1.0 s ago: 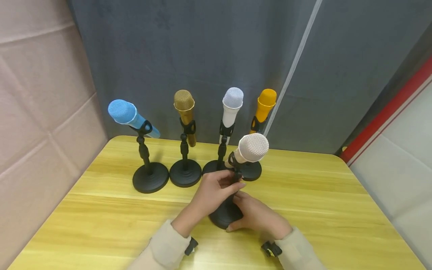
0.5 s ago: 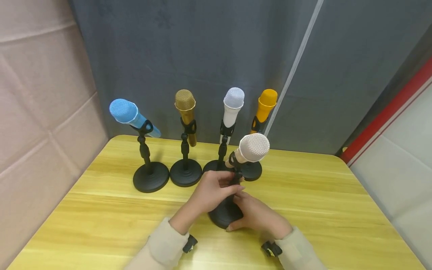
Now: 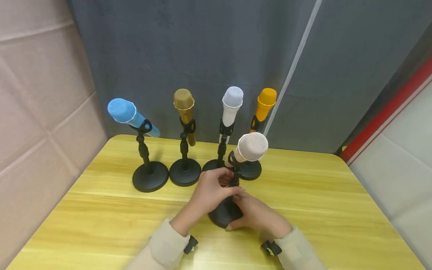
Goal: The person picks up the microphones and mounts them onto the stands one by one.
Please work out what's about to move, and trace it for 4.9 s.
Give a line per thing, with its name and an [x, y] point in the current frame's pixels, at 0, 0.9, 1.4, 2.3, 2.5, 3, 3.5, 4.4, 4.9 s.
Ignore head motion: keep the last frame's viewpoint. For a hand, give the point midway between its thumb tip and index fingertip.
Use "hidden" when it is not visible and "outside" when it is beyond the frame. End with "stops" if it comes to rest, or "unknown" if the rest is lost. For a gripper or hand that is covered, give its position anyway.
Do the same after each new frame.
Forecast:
beige microphone on black stand: [238, 171] [237, 171] [238, 171] [238, 171] [238, 171] [238, 171] [238, 171] [220, 179] [193, 181]
left hand: [240, 186] [240, 185] [240, 185] [239, 186] [240, 193] [231, 205] [225, 214] [210, 222] [189, 226]
right hand: [226, 213] [226, 213] [226, 213] [225, 213] [225, 212] [225, 213] [226, 213] [211, 220] [190, 220]

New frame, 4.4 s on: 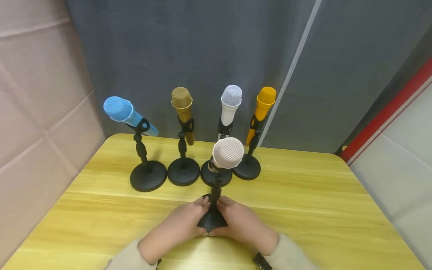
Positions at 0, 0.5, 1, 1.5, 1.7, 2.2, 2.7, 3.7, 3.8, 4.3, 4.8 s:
beige microphone on black stand: [219, 178] [191, 180] [162, 183] [131, 184] [121, 182] [105, 174] [96, 166] [91, 147] [91, 145] [92, 137] [92, 136]
left hand: [208, 222] [187, 227] [164, 231] [143, 232] [134, 229] [117, 221] [110, 214] unknown
right hand: [209, 220] [188, 220] [167, 224] [142, 224] [133, 223] [120, 218] [113, 212] [112, 196] [111, 193] stops

